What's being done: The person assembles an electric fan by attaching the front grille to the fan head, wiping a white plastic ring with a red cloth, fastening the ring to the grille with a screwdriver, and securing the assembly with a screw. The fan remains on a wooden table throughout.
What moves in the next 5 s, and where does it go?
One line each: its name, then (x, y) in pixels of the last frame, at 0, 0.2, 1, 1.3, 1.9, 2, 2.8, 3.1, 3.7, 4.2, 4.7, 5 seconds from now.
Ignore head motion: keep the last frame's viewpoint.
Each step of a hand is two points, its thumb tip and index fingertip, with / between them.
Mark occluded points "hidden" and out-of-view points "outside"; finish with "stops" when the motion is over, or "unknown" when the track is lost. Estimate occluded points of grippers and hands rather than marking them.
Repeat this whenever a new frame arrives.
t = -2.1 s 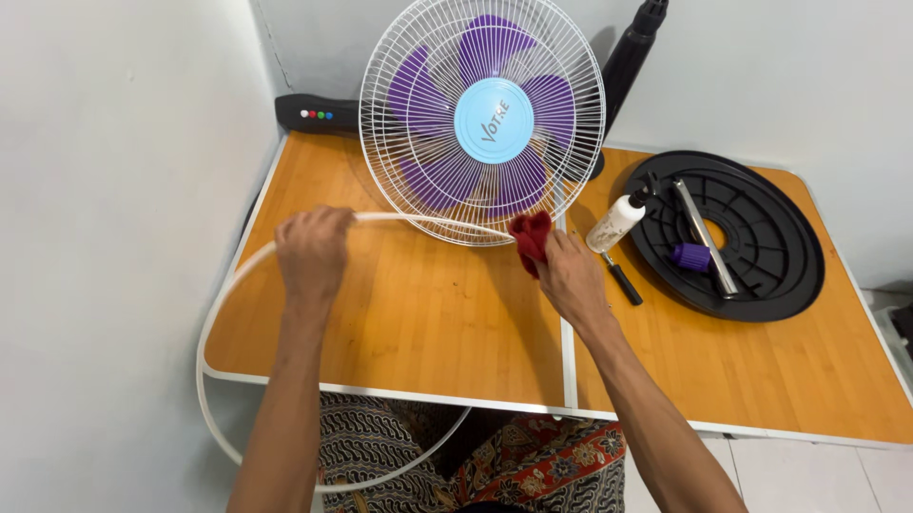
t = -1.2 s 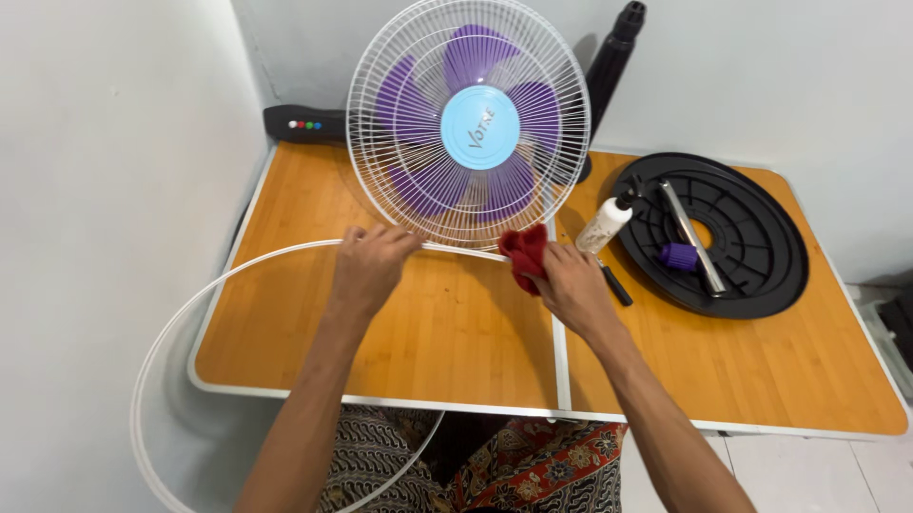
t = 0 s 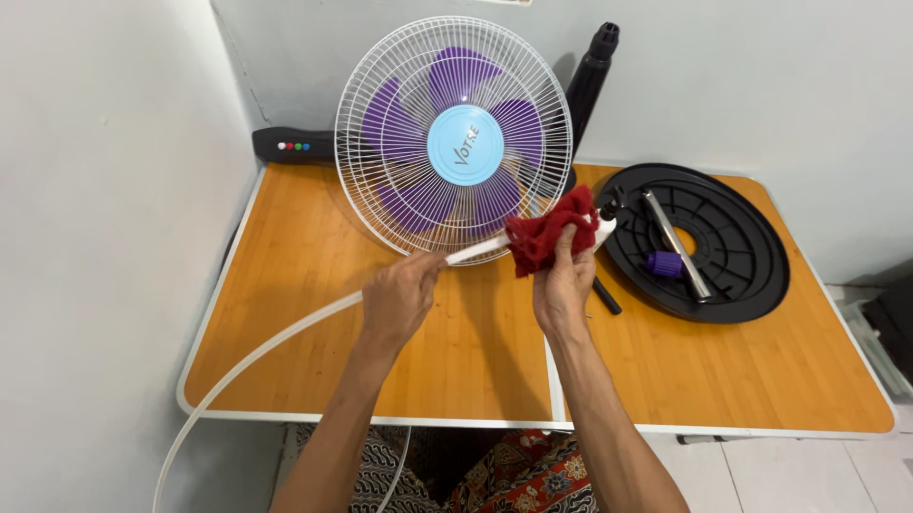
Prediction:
white plastic ring strip: (200, 410) (210, 416) (267, 416) (243, 383) (315, 303) (328, 297) (463, 244) (477, 239) (471, 237) (585, 216) (647, 173) (645, 192)
red cloth: (549, 232) (571, 233) (496, 233) (464, 231) (480, 233) (535, 235) (530, 226) (552, 222) (570, 215) (523, 228) (567, 185) (567, 192)
left hand: (436, 264)/(443, 257) (457, 281)/(461, 274) (466, 250)/(466, 242) (569, 217)/(579, 196) (558, 237)/(573, 197) (478, 231)/(476, 198) (444, 248)/(449, 260) (456, 246)/(463, 257) (428, 255)/(437, 262) (448, 242)/(456, 256) (427, 241)/(441, 236) (422, 235)/(433, 245)
right hand: (575, 228)/(561, 212) (601, 216)/(574, 201) (522, 213)/(508, 206) (505, 228)/(516, 212) (531, 223)/(523, 219) (555, 221)/(544, 216) (547, 211)/(531, 208) (570, 210)/(553, 209) (592, 206)/(578, 200) (540, 215)/(526, 213) (582, 173)/(562, 170) (586, 180)/(564, 176)

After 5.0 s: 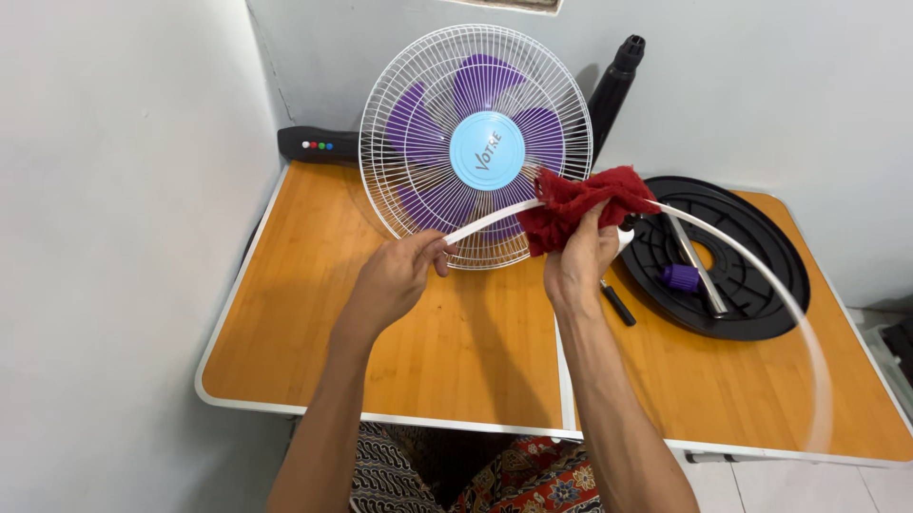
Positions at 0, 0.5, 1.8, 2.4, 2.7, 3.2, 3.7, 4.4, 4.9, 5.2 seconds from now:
white plastic ring strip: (663, 208) (565, 185) (651, 257) (645, 284) (688, 302) (691, 310) (715, 333) (727, 369) (429, 195) (548, 342)
red cloth: (585, 205) (524, 261) (505, 214) (490, 212) (560, 206) (522, 211) (557, 205) (499, 237) (482, 245) (542, 180)
left hand: (441, 242)/(451, 252) (405, 213)/(413, 229) (451, 223)/(454, 224) (460, 219)/(464, 222) (364, 221)/(380, 216) (440, 221)/(445, 225) (396, 235)/(400, 230) (427, 238)/(427, 247) (443, 211)/(456, 199) (455, 223)/(466, 219)
right hand: (604, 194)/(582, 189) (550, 232)/(532, 228) (522, 227)/(525, 204) (506, 228)/(512, 207) (558, 220)/(562, 198) (533, 229)/(537, 206) (552, 219)/(558, 201) (510, 250)/(514, 230) (478, 244)/(480, 244) (532, 178)/(520, 200)

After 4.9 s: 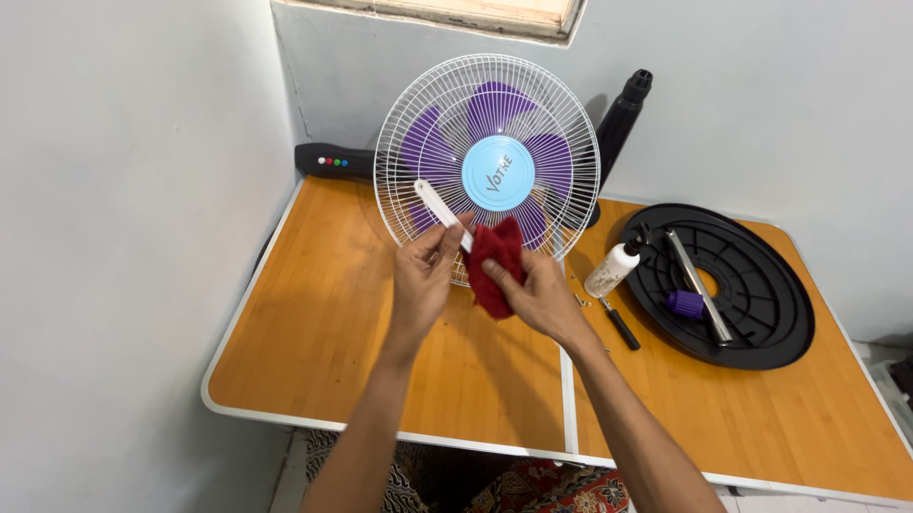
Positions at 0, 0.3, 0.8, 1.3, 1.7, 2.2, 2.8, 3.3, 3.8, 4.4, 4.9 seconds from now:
white plastic ring strip: (445, 214) (558, 364) (545, 356) (548, 345) (442, 209) (460, 215) (437, 240) (581, 345) (589, 338) (594, 344) (584, 357)
red cloth: (495, 265) (557, 202) (476, 207) (507, 214) (493, 246) (499, 242) (503, 264) (629, 230) (689, 230) (663, 274) (663, 274)
left hand: (459, 230)/(471, 219) (469, 243)/(480, 239) (479, 266)/(483, 258) (468, 248)/(474, 240) (455, 220)/(456, 212) (466, 224)/(470, 210) (383, 203)/(384, 191) (319, 203)/(324, 192) (348, 207)/(352, 198) (344, 211)/(347, 203) (229, 255)/(227, 246)
right hand: (491, 264)/(493, 264) (547, 202)/(533, 223) (474, 212)/(468, 222) (509, 211)/(496, 209) (475, 240)/(474, 237) (481, 242)/(479, 242) (493, 275)/(497, 267) (632, 222)/(633, 208) (667, 257)/(700, 244) (621, 298)/(623, 290) (618, 420)/(614, 414)

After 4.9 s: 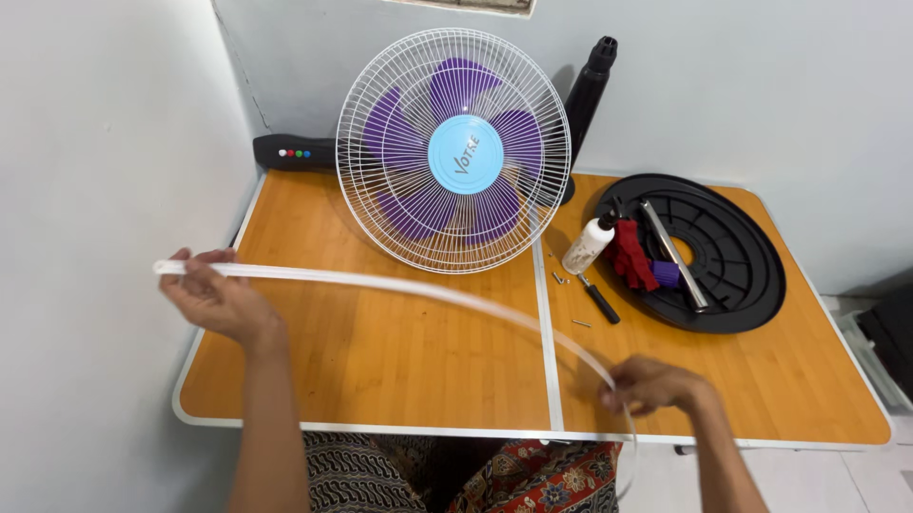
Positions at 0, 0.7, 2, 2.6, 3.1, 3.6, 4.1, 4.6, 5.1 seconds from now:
white plastic ring strip: (564, 339) (492, 153) (505, 184) (225, 337) (217, 272) (148, 273) (199, 329) (206, 345) (271, 390)
left hand: (192, 264)/(190, 255) (361, 262)/(357, 248) (378, 242)/(392, 230) (535, 352)/(544, 340) (517, 294)/(504, 265) (525, 205)/(524, 173) (492, 275)/(489, 255) (486, 287)/(485, 268) (492, 285)/(489, 279)
right hand: (602, 398)/(598, 392) (527, 175)/(519, 172) (543, 229)/(522, 236) (493, 291)/(476, 308) (553, 244)/(545, 220) (566, 236)/(552, 217) (521, 274)/(515, 259) (508, 286)/(504, 272) (588, 299)/(590, 291)

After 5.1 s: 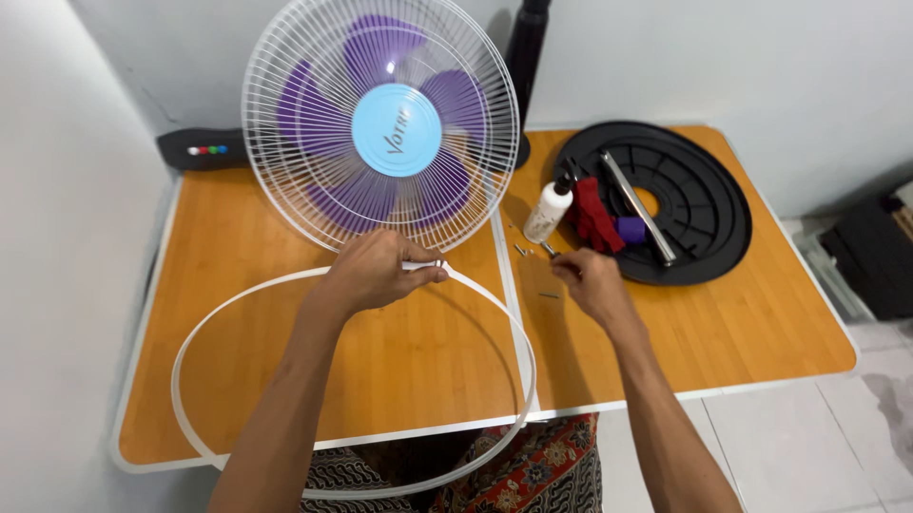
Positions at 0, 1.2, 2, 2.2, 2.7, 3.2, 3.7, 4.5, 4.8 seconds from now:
white plastic ring strip: (200, 445) (318, 490) outside outside outside (332, 510) (341, 503) (273, 439) (293, 429)
long thin metal screw: (548, 295) (452, 262) (440, 279) (448, 283) (448, 288) (459, 297) (467, 300) hidden hidden
left hand: (443, 277)/(441, 269) (410, 272)/(421, 256) (432, 294)/(438, 274) (441, 299)/(443, 281) (448, 307)/(442, 290) (453, 315)/(439, 299) (458, 315)/(451, 297) (522, 249)/(525, 241) (531, 242)/(535, 237)
right hand: (554, 268)/(555, 259) (467, 272)/(469, 260) (451, 286)/(451, 275) (459, 290)/(460, 280) (458, 298)/(456, 287) (466, 306)/(463, 295) (471, 311)/(466, 295) (511, 292)/(508, 287) (513, 294)/(509, 288)

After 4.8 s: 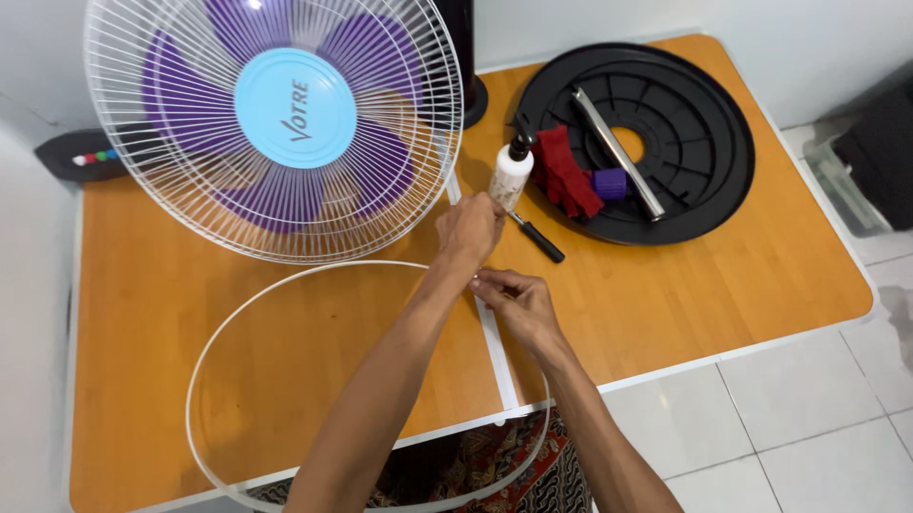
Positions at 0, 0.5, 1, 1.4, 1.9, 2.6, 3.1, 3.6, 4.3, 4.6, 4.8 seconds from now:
white plastic ring strip: (228, 492) (244, 477) outside outside outside outside outside outside outside stops
black-handled screwdriver: (538, 237) (538, 237) (538, 237) (538, 237) (538, 237) (538, 237) (525, 230) (531, 235) (474, 306) stops
left hand: (497, 220)/(501, 212) (503, 225)/(500, 222) (453, 262)/(445, 257) (400, 316)/(391, 310) (390, 342)/(389, 328) (385, 313)/(382, 306) (385, 307)/(384, 302) (380, 303)/(379, 298) (375, 312)/(374, 308) stops
right hand: (477, 290)/(474, 280) (481, 297)/(474, 285) (469, 288)/(470, 273) (410, 326)/(414, 304) (404, 339)/(406, 316) (414, 318)/(415, 277) (530, 236)/(536, 226) (526, 250)/(530, 234) (465, 338)/(461, 313) (462, 340)/(463, 318) (471, 330)/(469, 312)

